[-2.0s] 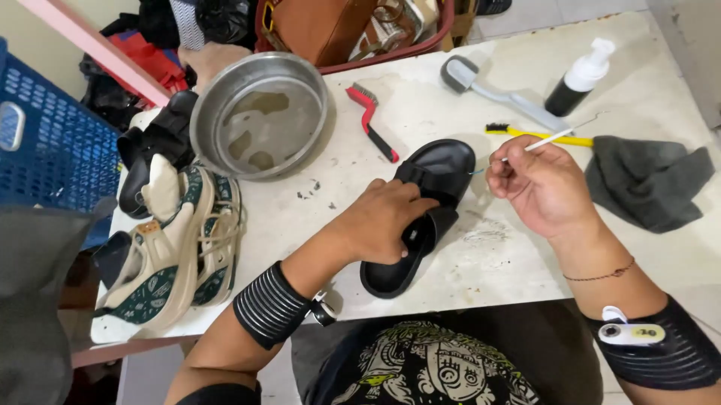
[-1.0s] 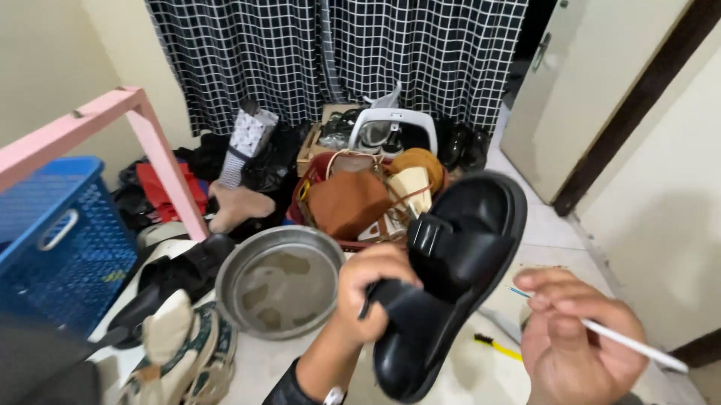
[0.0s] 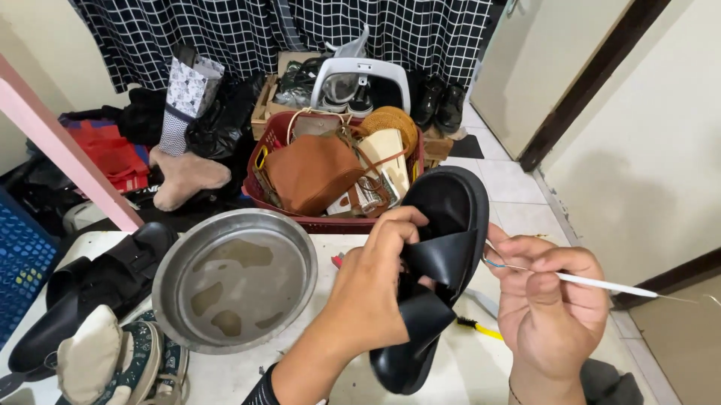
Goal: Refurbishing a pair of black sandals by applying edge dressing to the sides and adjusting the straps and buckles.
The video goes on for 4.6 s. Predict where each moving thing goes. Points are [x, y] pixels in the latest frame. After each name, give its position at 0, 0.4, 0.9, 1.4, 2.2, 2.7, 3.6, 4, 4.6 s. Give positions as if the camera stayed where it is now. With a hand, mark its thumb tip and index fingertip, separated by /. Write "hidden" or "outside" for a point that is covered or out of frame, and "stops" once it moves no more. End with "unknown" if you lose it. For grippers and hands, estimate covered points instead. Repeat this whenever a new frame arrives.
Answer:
black buckled sandal: [437, 276] [441, 277] [454, 286] stops
thin white applicator tool with blue tip: [586, 281] [598, 314] [604, 317] [604, 314] [604, 328] [600, 329] [605, 327] stops
left hand: [422, 287]/[411, 250] [423, 288]/[423, 257] [436, 303]/[431, 272] stops
right hand: [546, 276]/[539, 268] [555, 296]/[566, 291] [553, 293]/[573, 292] [553, 288]/[570, 289] [546, 290]/[567, 295] [542, 290]/[564, 296] [548, 291]/[571, 297] [546, 287]/[570, 294] [553, 296]/[575, 298]

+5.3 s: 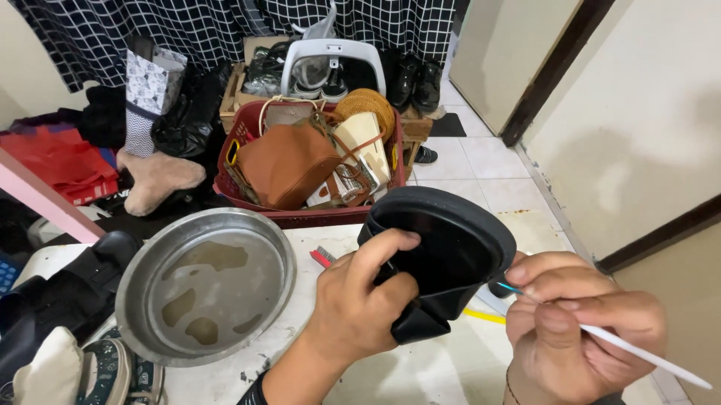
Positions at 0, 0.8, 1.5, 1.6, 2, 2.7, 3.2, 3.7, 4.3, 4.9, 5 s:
black buckled sandal: [437, 268] [443, 269] [454, 276] [454, 276] [453, 276] [452, 275] [452, 274] [456, 270] [466, 276] [370, 197] [328, 196]
thin white applicator tool with blue tip: [608, 336] [605, 332] [618, 334] [622, 333] [623, 331] [617, 326] [608, 325] [640, 307] [569, 268] [513, 309] [474, 315]
left hand: [412, 285]/[406, 283] [396, 285]/[414, 282] [412, 291]/[421, 283] [412, 293]/[420, 283] [417, 293]/[422, 283] [415, 292]/[421, 282] [409, 293]/[423, 280] [397, 286]/[431, 287] [428, 283]/[461, 282] [421, 274]/[409, 227] [387, 236]/[378, 212]
right hand: [555, 308]/[576, 310] [572, 310]/[596, 304] [576, 292]/[602, 299] [579, 295]/[604, 298] [575, 287]/[602, 297] [570, 275]/[597, 295] [563, 274]/[587, 295] [595, 269]/[623, 280] [514, 243]/[510, 271] [498, 268]/[465, 286] [443, 284]/[431, 301]

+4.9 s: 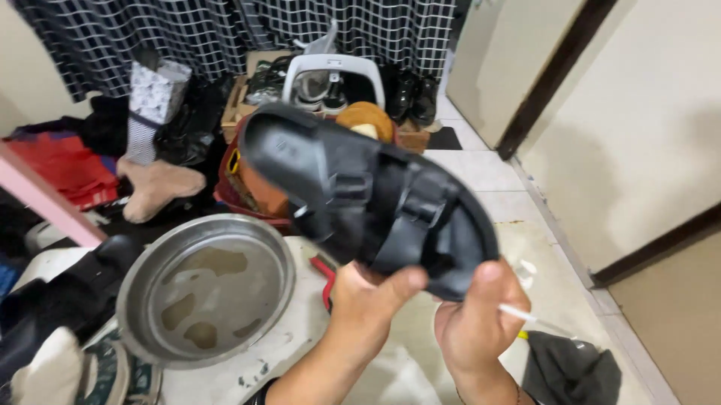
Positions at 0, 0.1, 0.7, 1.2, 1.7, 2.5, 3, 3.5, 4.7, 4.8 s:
black buckled sandal: [372, 202] [332, 201] [357, 193] [365, 188] [367, 189] [366, 185] [363, 184] [360, 184] stops
thin white applicator tool with blue tip: [509, 311] [471, 316] [544, 300] [549, 330] [547, 334] [518, 349] [486, 351] [486, 346] [512, 349] [513, 349]
left hand: [421, 275]/[409, 232] [388, 241]/[380, 218] [370, 262]/[366, 209] [374, 272]/[374, 217] [374, 272]/[378, 224] [376, 259]/[367, 212] [377, 247]/[357, 209] [376, 238]/[357, 203] stops
right hand: [495, 270]/[462, 290] [442, 286]/[430, 303] [520, 315]/[521, 299] [497, 320]/[526, 321] [501, 329]/[523, 331] [479, 356]/[485, 345] [452, 353]/[452, 349] [468, 360]/[453, 341] [489, 351]/[449, 334] [489, 351]/[449, 334]

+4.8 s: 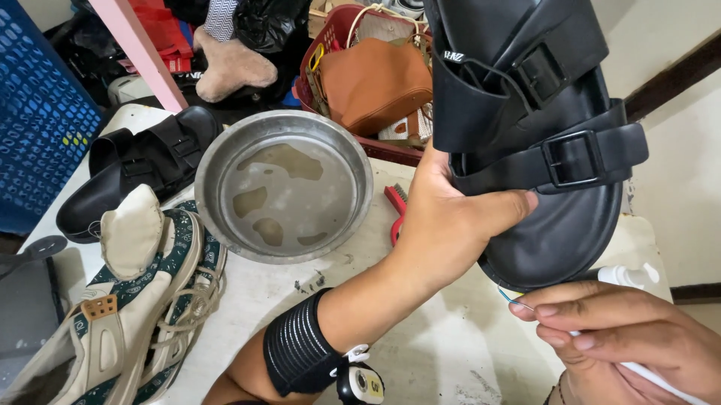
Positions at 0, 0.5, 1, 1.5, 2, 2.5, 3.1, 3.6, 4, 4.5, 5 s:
black buckled sandal: [528, 121] [531, 123] [533, 125] [535, 123] [533, 123] [536, 124] [534, 124] [560, 97] [530, 123] [529, 136] [513, 146]
thin white applicator tool with blue tip: [622, 362] [629, 365] [629, 365] [629, 365] [633, 366] [632, 366] [629, 364] [690, 315] [708, 287] [695, 282] [687, 287]
left hand: [531, 194]/[505, 134] [533, 195]/[509, 137] [534, 198]/[505, 136] [533, 196]/[506, 135] [533, 193]/[510, 130] [533, 194]/[508, 132] [534, 193]/[506, 135] [493, 196]/[514, 116] [507, 230]/[520, 148] [527, 257]/[545, 210] [510, 229]/[532, 179]
right hand: [583, 351]/[541, 318] [587, 354]/[545, 320] [584, 351]/[540, 322] [586, 350]/[540, 321] [589, 351]/[546, 322] [588, 350]/[543, 320] [586, 346]/[540, 319] [641, 323]/[662, 314] [675, 300]/[681, 290] [661, 292]/[671, 284] [644, 298]/[661, 291]

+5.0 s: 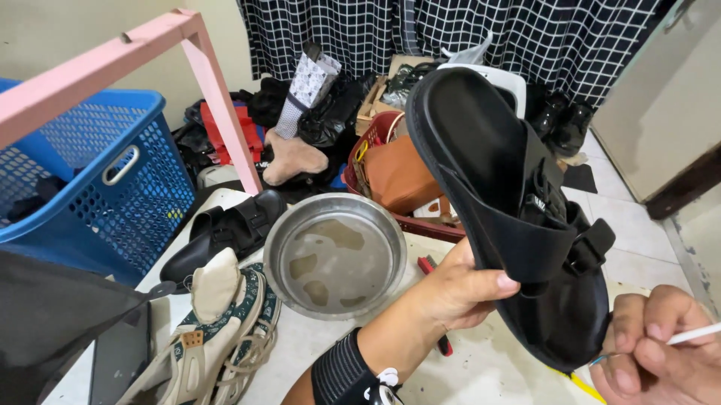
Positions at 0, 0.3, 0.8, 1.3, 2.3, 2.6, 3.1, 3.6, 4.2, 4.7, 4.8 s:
black buckled sandal: [513, 219] [514, 215] [516, 219] [590, 265] [637, 236] [629, 231] [588, 219] [528, 252] [568, 269] [582, 225] [590, 222]
thin white applicator tool with blue tip: [676, 339] [659, 337] [644, 334] outside outside outside outside [632, 334] [617, 346] outside outside
left hand: [516, 285]/[534, 246] [509, 285]/[530, 248] [513, 295]/[535, 263] [543, 278]/[508, 185] [542, 267]/[440, 146] [519, 235]/[444, 144] [501, 257]/[411, 153] [488, 232]/[487, 188] [437, 199]/[533, 186] [492, 284]/[516, 175] [497, 290]/[516, 174]
right hand: [642, 350]/[655, 343] [618, 352]/[636, 345] [598, 353]/[619, 347] outside outside outside outside [575, 317]/[573, 269] [642, 297]/[629, 290] outside outside

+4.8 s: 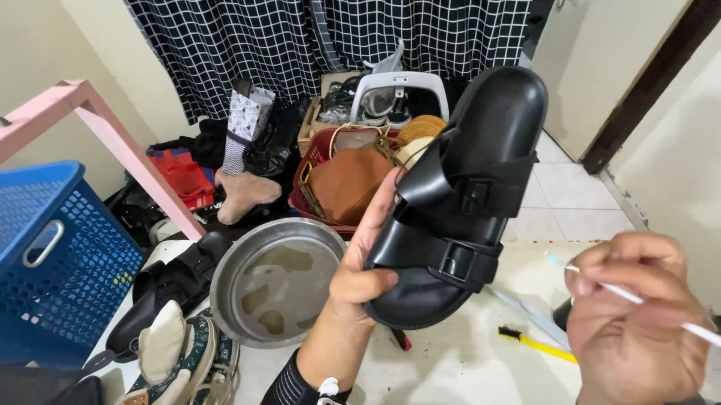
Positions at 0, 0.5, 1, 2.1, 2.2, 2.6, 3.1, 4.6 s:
black buckled sandal: [462, 200] [468, 200] [472, 202] [478, 206] [482, 206] [480, 205] [486, 208] [504, 250]
thin white applicator tool with blue tip: [636, 299] [599, 323] [583, 330] [578, 313] [583, 313] [579, 316] [582, 316] [643, 328]
left hand: [396, 280]/[400, 171] [392, 290]/[396, 174] [394, 294]/[401, 176] [399, 295]/[407, 178] [401, 296]/[410, 178] [401, 296]/[408, 177] [408, 296]/[419, 180] [398, 296]/[439, 215]
right hand: [642, 289]/[593, 278] [553, 315]/[586, 316] [535, 316]/[567, 324] [538, 305]/[566, 312] [547, 302]/[573, 310] [530, 309]/[568, 315] [536, 306]/[573, 310] [589, 305]/[636, 316]

